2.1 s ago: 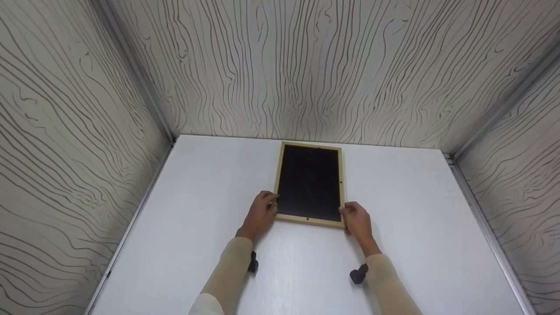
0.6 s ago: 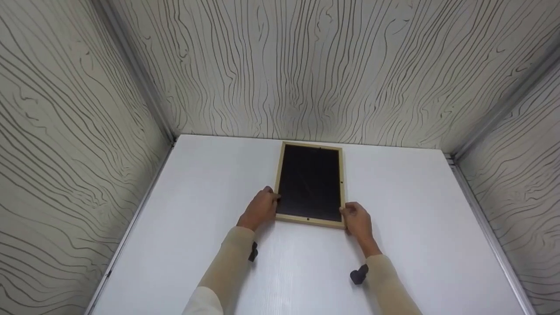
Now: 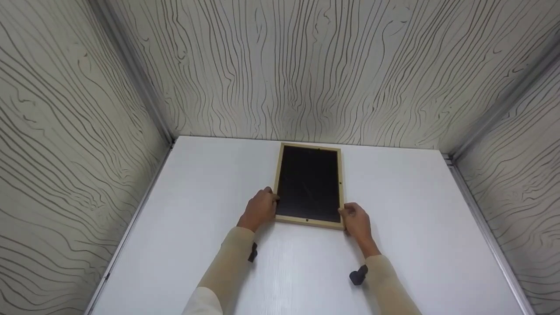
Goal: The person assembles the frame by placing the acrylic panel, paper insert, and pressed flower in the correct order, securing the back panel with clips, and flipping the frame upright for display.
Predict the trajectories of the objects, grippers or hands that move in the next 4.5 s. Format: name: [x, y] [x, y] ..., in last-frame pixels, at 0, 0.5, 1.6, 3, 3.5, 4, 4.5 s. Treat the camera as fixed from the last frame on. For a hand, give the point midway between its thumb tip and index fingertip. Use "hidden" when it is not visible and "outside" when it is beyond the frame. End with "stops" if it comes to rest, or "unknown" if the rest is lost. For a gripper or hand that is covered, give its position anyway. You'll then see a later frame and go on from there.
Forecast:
wooden picture frame with black backing: [309, 185] [309, 185] [308, 194] [308, 202] stops
left hand: [283, 207] [284, 209] [281, 220] [282, 211] [282, 201] stops
right hand: [348, 215] [348, 215] [350, 222] [347, 205] [345, 195] stops

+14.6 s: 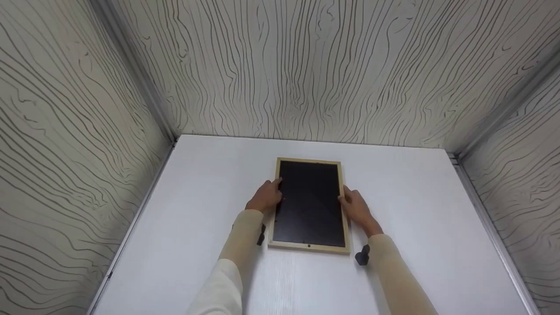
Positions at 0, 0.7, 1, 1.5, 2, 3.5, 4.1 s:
left hand: [287, 191] [283, 190] [283, 193] [284, 203] [283, 207] stops
right hand: [347, 197] [347, 197] [348, 198] [342, 181] [328, 176] [323, 179] [324, 180]

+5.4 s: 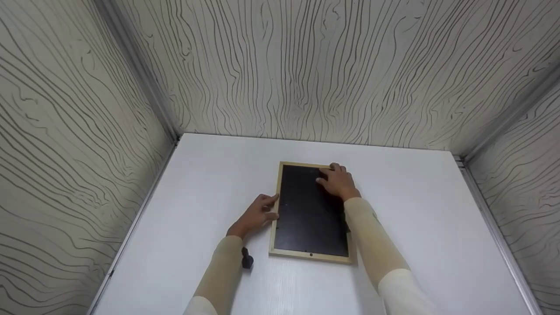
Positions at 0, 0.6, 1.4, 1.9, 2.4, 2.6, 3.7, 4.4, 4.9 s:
wooden picture frame with black backing: [312, 210] [311, 210] [312, 210] [312, 210] [312, 210] [312, 210] [315, 203] [317, 183] [320, 174]
left hand: [285, 212] [285, 212] [286, 211] [285, 215] [284, 212] [284, 212] [287, 205] [288, 193] [291, 188]
right hand: [326, 180] [325, 181] [325, 188] [322, 211] [318, 212] [319, 211] [322, 207] [325, 193] [329, 188]

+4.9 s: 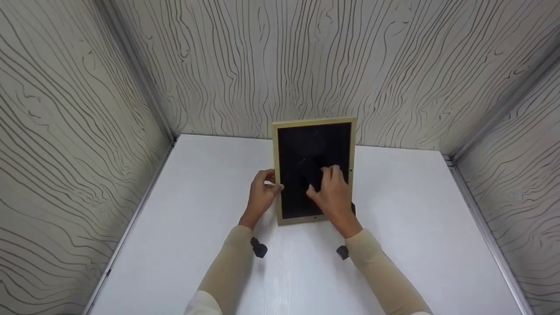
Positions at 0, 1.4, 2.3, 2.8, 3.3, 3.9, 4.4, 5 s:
left hand: [287, 186] [284, 185] [283, 187] [290, 201] [306, 208] [296, 186] [287, 178] [280, 175]
right hand: [324, 185] [323, 198] [327, 198] [334, 186] [339, 176] [320, 193] [328, 191] [345, 188]

